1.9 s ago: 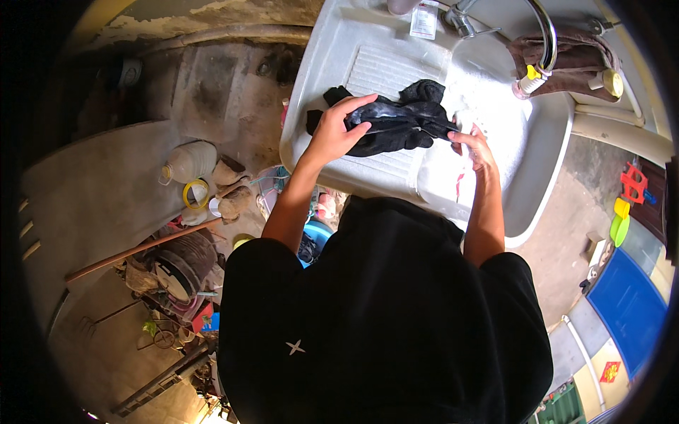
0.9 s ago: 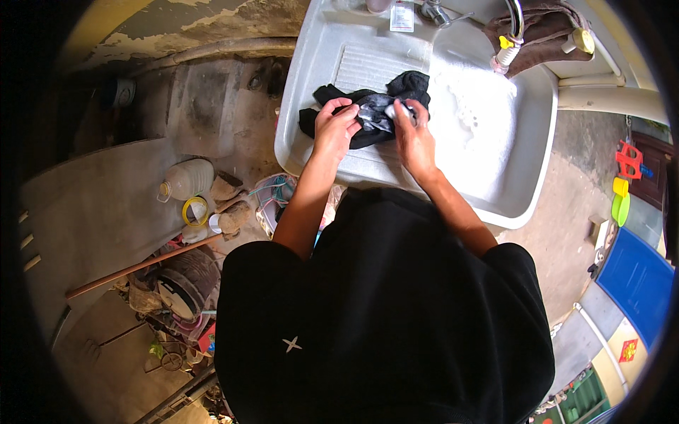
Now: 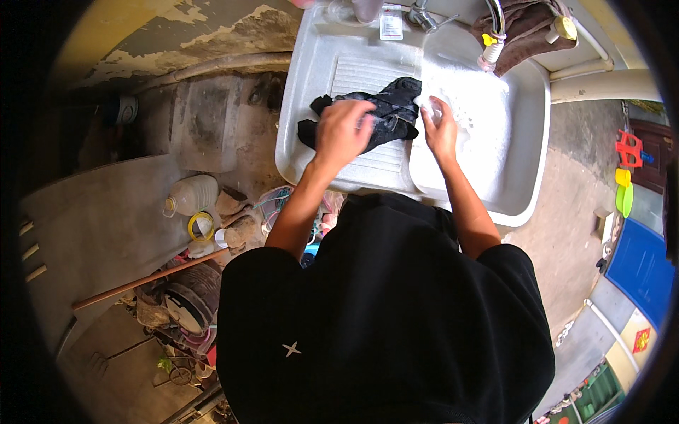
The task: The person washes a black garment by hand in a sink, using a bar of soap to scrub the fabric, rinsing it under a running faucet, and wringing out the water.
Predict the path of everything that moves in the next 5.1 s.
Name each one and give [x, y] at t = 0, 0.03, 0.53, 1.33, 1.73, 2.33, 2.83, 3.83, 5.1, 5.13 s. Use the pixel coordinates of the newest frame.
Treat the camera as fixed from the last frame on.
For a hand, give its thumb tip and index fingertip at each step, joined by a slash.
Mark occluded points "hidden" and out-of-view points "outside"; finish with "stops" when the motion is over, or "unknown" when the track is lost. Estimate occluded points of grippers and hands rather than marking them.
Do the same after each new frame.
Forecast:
black garment: [380, 114] [383, 112] [372, 105] [375, 112] [371, 112] [358, 119] [357, 111] [361, 126] stops
white soap in mesh bag with pink strap: [426, 104] [422, 102] [424, 91] [442, 98] [441, 89] [373, 101] [352, 126] [426, 106] [399, 103] [400, 102]
left hand: [369, 120]/[369, 106] [383, 127]/[383, 110] [379, 128]/[389, 118] [376, 143]/[383, 138] [379, 152]/[387, 146] [386, 159]/[396, 151] [366, 162]/[378, 150] [412, 121]/[400, 101] [376, 117]/[383, 132] [376, 119]/[381, 135]
right hand: [424, 110]/[433, 99] [421, 109]/[431, 98] [424, 90]/[420, 88] [439, 111]/[437, 92] [441, 96]/[437, 87] [393, 110]/[380, 92] [377, 131]/[354, 120] [435, 86]/[415, 83] [373, 106]/[368, 123] [371, 106]/[369, 125]

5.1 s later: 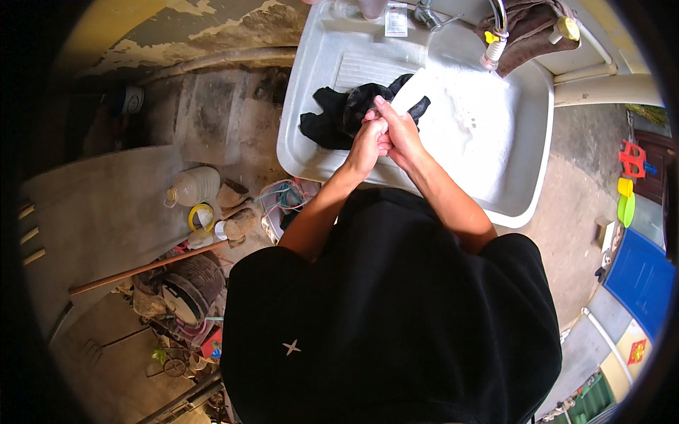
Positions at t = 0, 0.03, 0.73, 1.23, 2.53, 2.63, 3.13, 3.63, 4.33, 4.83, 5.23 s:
white soap in mesh bag with pink strap: [403, 99] [404, 97] [403, 106] [386, 135] [360, 100] [362, 100] [374, 101] [402, 93] [390, 112] stops
left hand: [379, 112]/[386, 127] [379, 113]/[384, 129] [378, 129]/[380, 144] [368, 149]/[367, 161] [368, 121]/[366, 118] [370, 121]/[368, 117] [370, 110]/[367, 108] [344, 98]/[349, 93] [340, 82]/[345, 85] [329, 76]/[337, 78] [329, 75]/[338, 79]
right hand: [377, 100]/[371, 117] [375, 101]/[372, 119] [373, 109]/[378, 116] [382, 96]/[393, 107] [411, 110]/[410, 94] [416, 112]/[406, 90] [373, 113]/[364, 75] [395, 99]/[395, 92] [383, 123]/[383, 111] [383, 125]/[389, 119] [380, 126]/[390, 122]

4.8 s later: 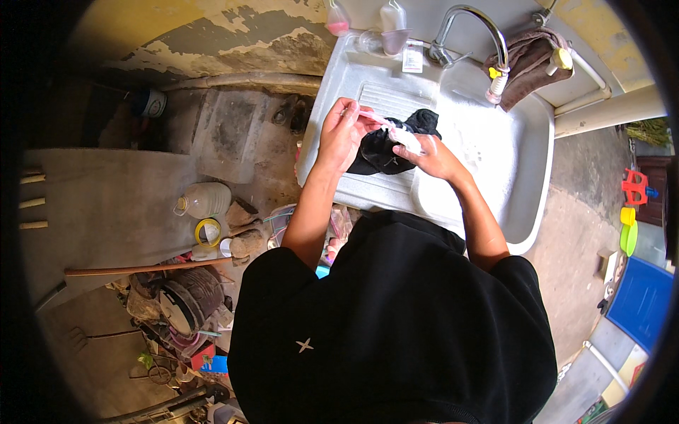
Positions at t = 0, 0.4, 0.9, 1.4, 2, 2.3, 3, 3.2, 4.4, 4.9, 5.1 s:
white soap in mesh bag with pink strap: [405, 139] [404, 138] [400, 147] [397, 146] [401, 151] [402, 152] [387, 141] [390, 148] [405, 149] [406, 154] [402, 138]
left hand: [352, 103]/[359, 105] [352, 101]/[359, 106] [363, 105]/[365, 110] [366, 100]/[368, 106] [385, 122]/[386, 115] [383, 124]/[384, 119] [381, 124]/[382, 121] [384, 127]/[385, 123] [386, 134]/[386, 125] [378, 133]/[393, 141] [378, 113]/[401, 106]
right hand: [396, 151]/[401, 147] [394, 152]/[403, 149] [385, 163]/[384, 154] [396, 124]/[391, 129] [399, 121]/[392, 125] [401, 122]/[393, 126] [400, 128]/[398, 129] [402, 127]/[398, 129] [416, 124]/[410, 123] [421, 115]/[414, 120] [418, 103]/[410, 105]

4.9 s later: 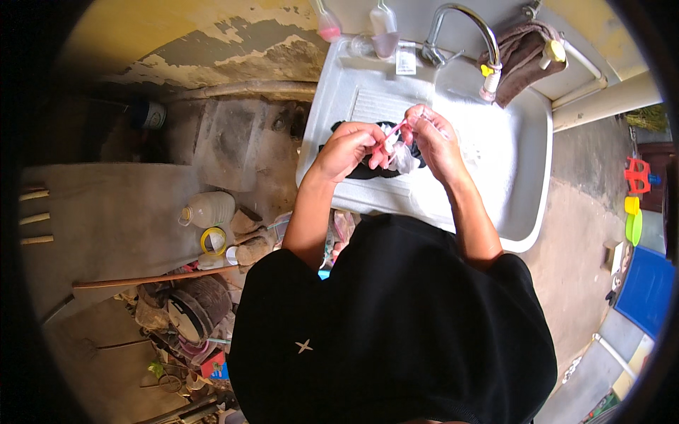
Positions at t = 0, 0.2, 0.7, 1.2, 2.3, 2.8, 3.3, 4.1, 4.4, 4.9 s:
black garment: [368, 164] [368, 164] [368, 164] [368, 164] [374, 145] [379, 149] [378, 147] [375, 147] [372, 147] [388, 137]
white soap in mesh bag with pink strap: [401, 157] [396, 141] [343, 39] [352, 31] stops
left hand: [371, 138]/[386, 145] [369, 118]/[392, 111] [347, 2]/outside outside [375, 161]/[358, 132] [365, 195]/[358, 142] [361, 196]/[355, 139] [366, 193]/[357, 138] [365, 176]/[360, 139] [374, 127]/[369, 129]
right hand: [412, 118]/[406, 123] [409, 106]/[401, 109] [412, 114]/[408, 115] [437, 122]/[434, 121] [394, 151]/[394, 127] [391, 143]/[399, 124] [376, 128]/[386, 116] [404, 127]/[408, 114] [420, 124]/[419, 125] [449, 93]/[439, 90]

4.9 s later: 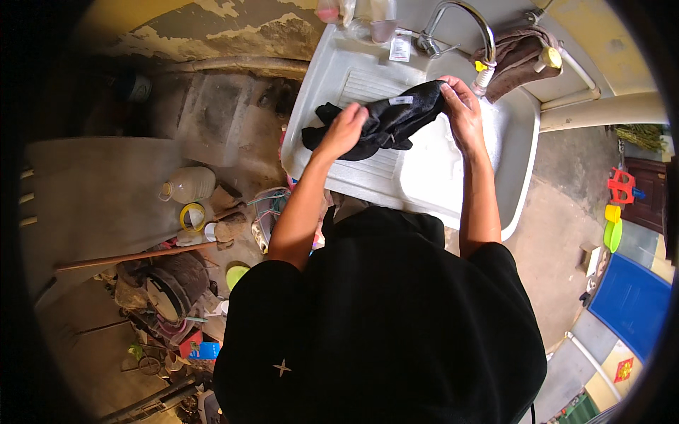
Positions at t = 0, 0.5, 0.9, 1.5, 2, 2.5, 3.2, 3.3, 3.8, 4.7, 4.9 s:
black garment: [384, 121] [385, 144] [404, 141] [381, 144] [381, 136] [382, 136] [401, 146] [384, 136] [385, 136] [378, 136] [390, 135]
left hand: [366, 110]/[361, 112] [333, 127]/[330, 116] [351, 127]/[355, 117] [399, 91]/[399, 112] [391, 98]/[397, 109] [384, 96]/[387, 107] [370, 72]/[375, 86] [394, 90]/[394, 107] [394, 76]/[393, 97] [415, 83]/[403, 101] [446, 102]/[427, 110]
right hand: [444, 85]/[435, 81] [413, 152]/[407, 128] [434, 115]/[428, 116] [400, 83]/[392, 98] [412, 89]/[405, 105] [400, 90]/[391, 99] [384, 84]/[374, 94] [407, 75]/[394, 86] [408, 73]/[399, 85] [419, 85]/[408, 87] [429, 87]/[421, 93]

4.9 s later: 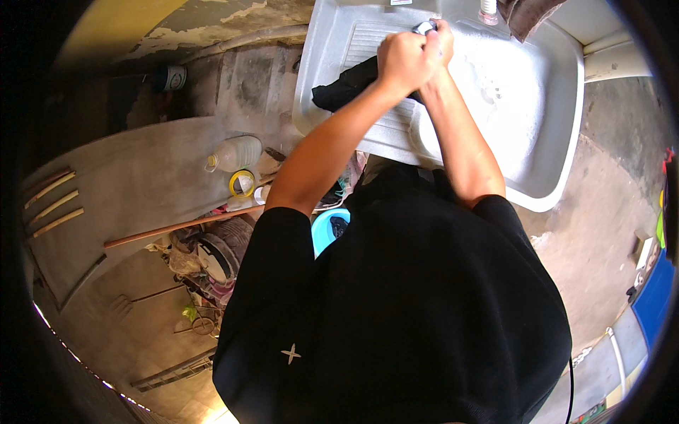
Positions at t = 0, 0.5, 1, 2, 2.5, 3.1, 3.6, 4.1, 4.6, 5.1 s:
black garment: [355, 83] [349, 82] [365, 97] [363, 63] [384, 64] [344, 88] [353, 85] stops
left hand: [437, 36]/[420, 49] [425, 39]/[408, 55] [392, 28]/[385, 47] [311, 19]/[321, 17] [359, 47]/[358, 38] [393, 12]/[396, 36] [409, 15]/[407, 36] [399, 17]/[409, 49] [406, 21]/[402, 51] [412, 24]/[404, 51]
right hand: [422, 25]/[414, 33] [419, 28]/[410, 31] [391, 28]/[385, 36] [395, 59]/[393, 42] [428, 10]/[413, 18] outside/[404, 23] outside/[411, 22] [429, 11]/[420, 36] [410, 13]/[402, 31] [407, 9]/[399, 25]

